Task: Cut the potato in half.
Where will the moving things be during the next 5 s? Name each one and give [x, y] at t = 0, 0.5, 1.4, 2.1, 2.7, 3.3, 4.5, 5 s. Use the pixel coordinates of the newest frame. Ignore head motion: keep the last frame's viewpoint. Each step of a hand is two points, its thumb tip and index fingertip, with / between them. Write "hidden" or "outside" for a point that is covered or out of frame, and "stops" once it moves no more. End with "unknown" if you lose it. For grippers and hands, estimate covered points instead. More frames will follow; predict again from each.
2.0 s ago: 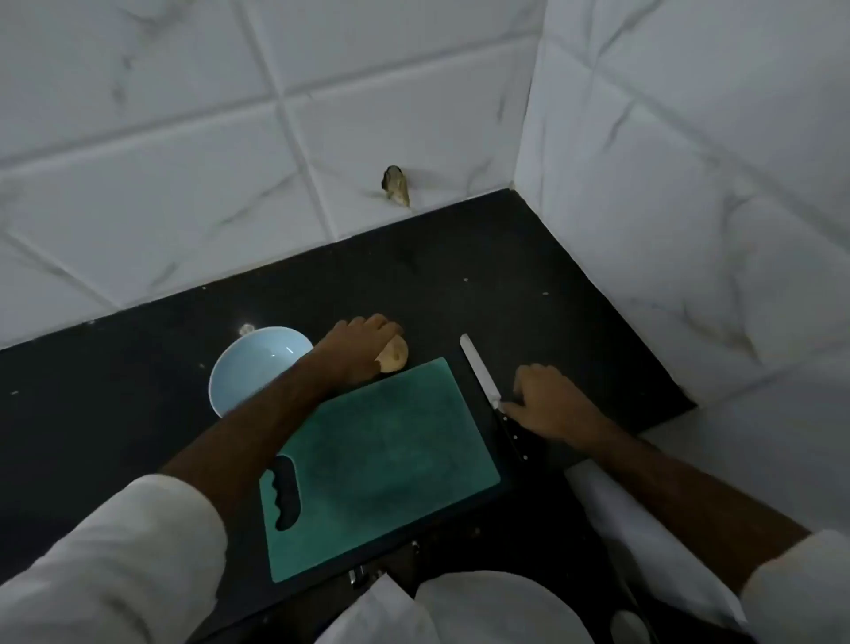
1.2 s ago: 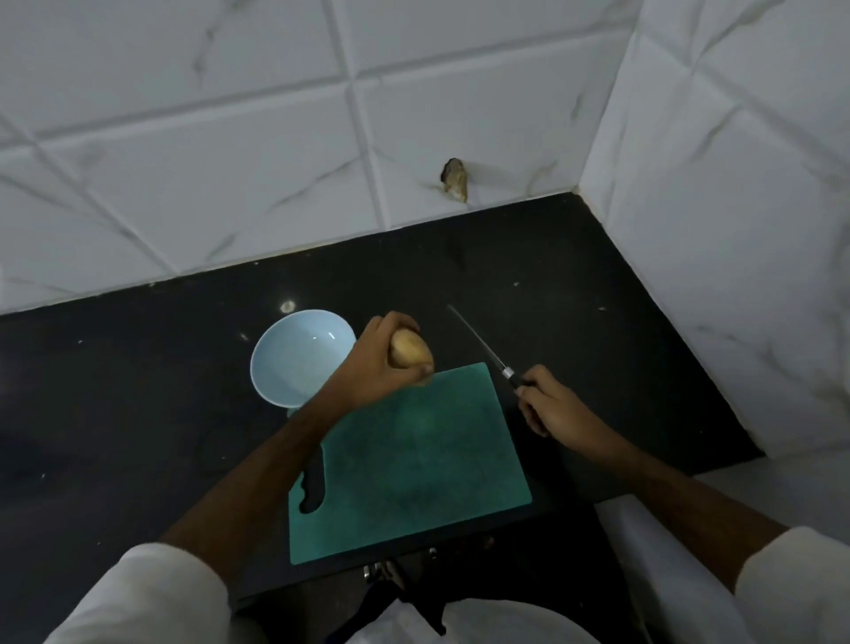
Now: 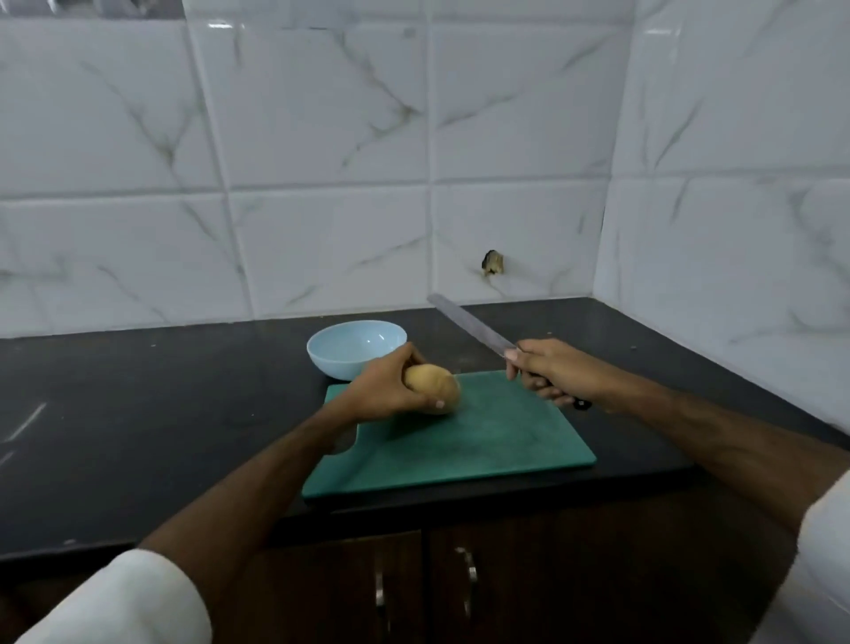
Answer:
black-handled kitchen knife: [505, 349] [488, 354] [486, 364] [473, 363] [474, 374] [477, 397] [469, 415] [540, 381]
brown potato: [432, 389] [431, 384] [447, 394] [449, 393] [451, 397] [443, 396] [421, 389] [428, 391]
left hand: [445, 406]/[426, 371] [437, 392]/[429, 365] [449, 406]/[437, 375] [454, 412]/[438, 369] [459, 417]/[443, 374] [455, 406]/[436, 376] [422, 388]/[420, 374] [433, 375]/[428, 385]
right hand: [504, 350]/[512, 377] [494, 357]/[519, 372] [486, 368]/[518, 372] [476, 365]/[505, 369] [479, 378]/[508, 381] [477, 399]/[496, 397] [476, 423]/[502, 432] [550, 378]/[587, 388]

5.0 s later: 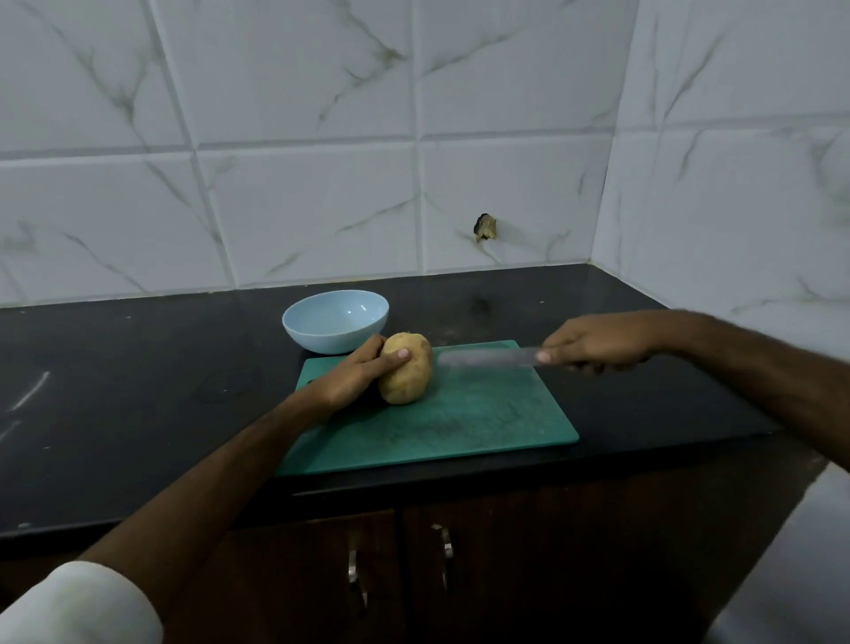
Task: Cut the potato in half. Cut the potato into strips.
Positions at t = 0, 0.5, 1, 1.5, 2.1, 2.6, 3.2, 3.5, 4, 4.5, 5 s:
black-handled kitchen knife: [523, 357] [530, 300] [533, 300] [530, 300] [536, 300] [534, 301] [531, 303] [529, 303] [524, 304] [469, 366] [461, 376]
brown potato: [405, 368] [410, 364] [414, 368] [415, 361] [414, 368] [413, 373] [409, 373] [414, 363] [415, 395] [420, 387] [421, 388]
left hand: [410, 351]/[406, 362] [420, 384]/[418, 341] [432, 404]/[417, 350] [437, 395]/[410, 334] [534, 384]/[493, 338] [439, 336]/[441, 330] [417, 402]/[418, 340] [414, 346]/[412, 357] [413, 384]/[416, 370] [430, 399]/[426, 365] [430, 402]/[430, 364]
right hand: [534, 354]/[573, 365] [526, 311]/[531, 332] [528, 310]/[533, 333] [526, 311]/[529, 333] [531, 309]/[534, 333] [529, 311]/[532, 333] [526, 312]/[529, 335] [525, 313]/[528, 335] [523, 313]/[524, 337] [470, 372]/[489, 395] [458, 377]/[485, 403]

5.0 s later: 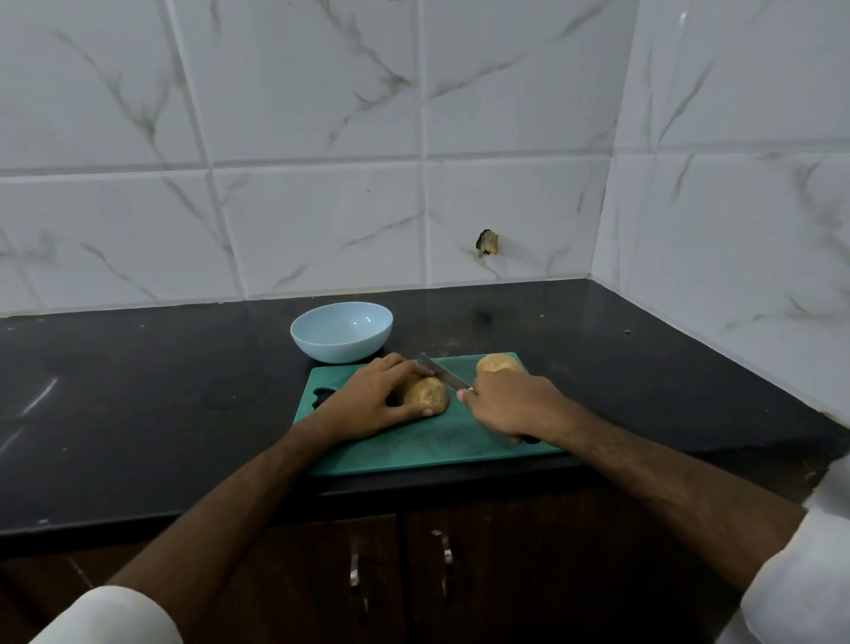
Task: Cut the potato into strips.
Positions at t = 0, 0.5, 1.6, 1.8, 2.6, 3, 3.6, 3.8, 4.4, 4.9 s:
black-handled kitchen knife: [461, 385] [449, 380] [474, 403] [484, 395] [483, 404] [478, 384] [462, 387] [450, 381] [485, 430] [497, 393]
left hand: [432, 410]/[432, 373] [432, 410]/[430, 378] [433, 416]/[426, 380] [432, 411]/[425, 376] [432, 406]/[441, 358] [426, 405]/[419, 374] [429, 414]/[421, 377] [429, 414]/[421, 376] [428, 412]/[416, 376] [427, 409]/[414, 376]
right hand: [458, 385]/[484, 411] [461, 390]/[476, 409] [473, 412]/[490, 425] [478, 396]/[506, 418] [474, 405]/[502, 423] [471, 381]/[493, 403] [457, 388]/[471, 380] [450, 383]/[458, 379] [474, 437]/[501, 456] [487, 392]/[514, 419]

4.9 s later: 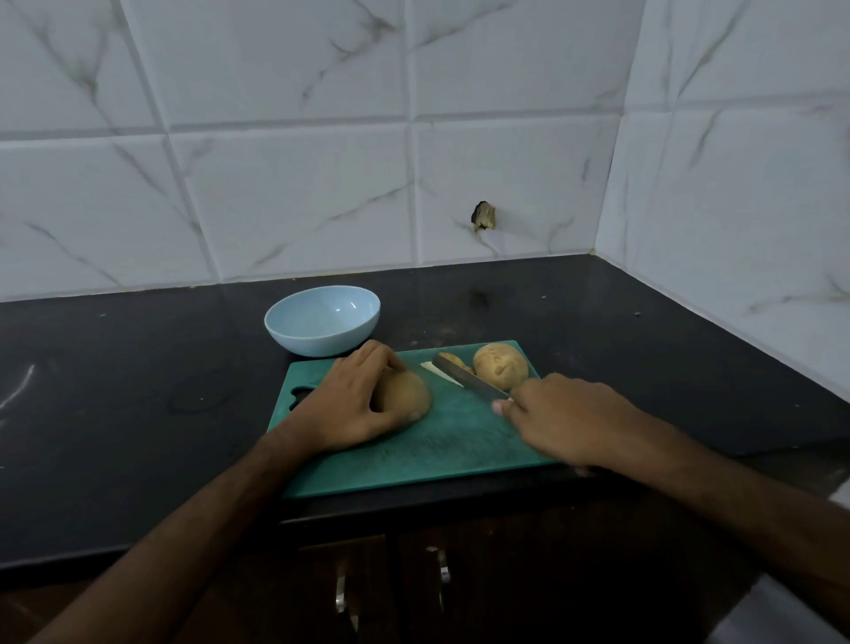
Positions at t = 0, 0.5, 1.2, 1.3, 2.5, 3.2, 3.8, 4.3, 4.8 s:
black-handled kitchen knife: [499, 396] [447, 383] [480, 441] [479, 442] [419, 379] [481, 432] [513, 380] [435, 384] [433, 385]
right hand: [488, 395]/[519, 425] [444, 386]/[481, 404] [466, 448]/[502, 472] [467, 447]/[500, 467] [419, 384]/[444, 397] [469, 435]/[502, 454] [509, 374]/[548, 404] [430, 385]/[468, 406] [429, 385]/[468, 405]

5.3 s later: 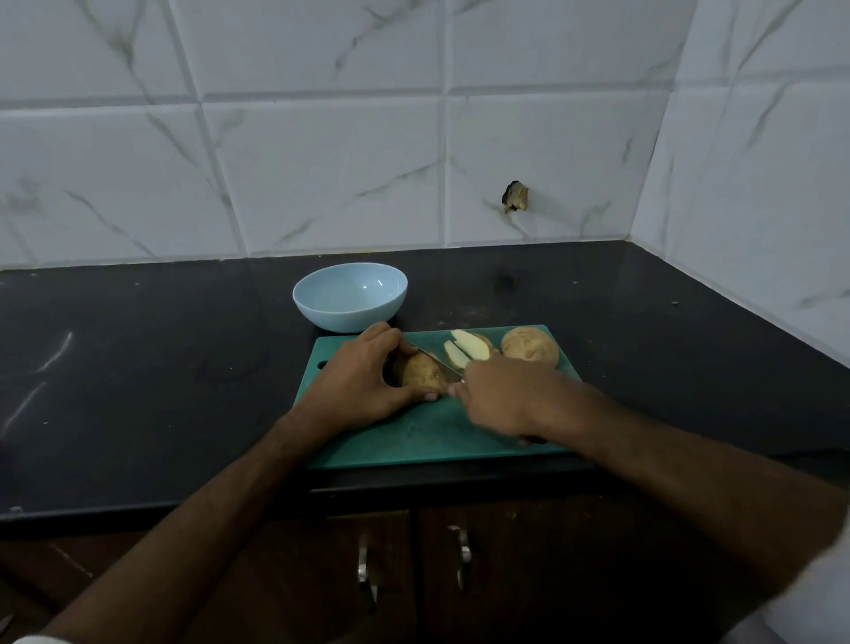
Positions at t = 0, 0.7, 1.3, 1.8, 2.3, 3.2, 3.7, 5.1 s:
black-handled kitchen knife: [456, 374] [502, 379] [471, 371] [452, 376] [507, 415] [429, 360] [495, 438] [447, 399]
left hand: [436, 394]/[415, 357] [434, 397]/[414, 357] [433, 396]/[412, 358] [431, 397]/[409, 361] [432, 398]/[410, 362] [424, 395]/[409, 362] [425, 395]/[406, 362] [416, 393]/[400, 366]
right hand: [451, 386]/[474, 404] [501, 379]/[529, 409] [465, 371]/[506, 392] [447, 386]/[481, 401] [493, 414]/[530, 440] [441, 378]/[455, 379] [479, 442]/[512, 470] [444, 416]/[470, 435]

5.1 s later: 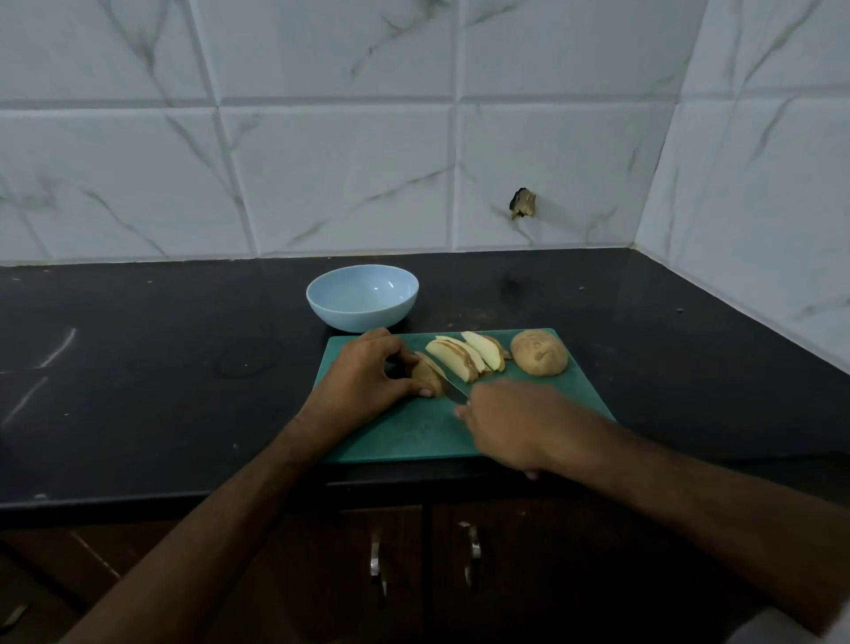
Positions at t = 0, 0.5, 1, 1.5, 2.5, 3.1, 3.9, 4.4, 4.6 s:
black-handled kitchen knife: [461, 397] [490, 394] [476, 384] [452, 384] [478, 393] [490, 403] [464, 393] [487, 419] [506, 442]
left hand: [429, 392]/[413, 366] [429, 395]/[412, 370] [427, 388]/[414, 370] [422, 391]/[411, 373] [425, 389]/[411, 352] [412, 382]/[415, 372] [422, 390]/[417, 381] stops
right hand: [458, 414]/[483, 433] [480, 398]/[510, 421] [463, 388]/[498, 410] [443, 395]/[471, 410] [466, 395]/[497, 417] [478, 403]/[509, 430] [451, 397]/[487, 421] [472, 424]/[508, 450] [490, 449]/[529, 476]

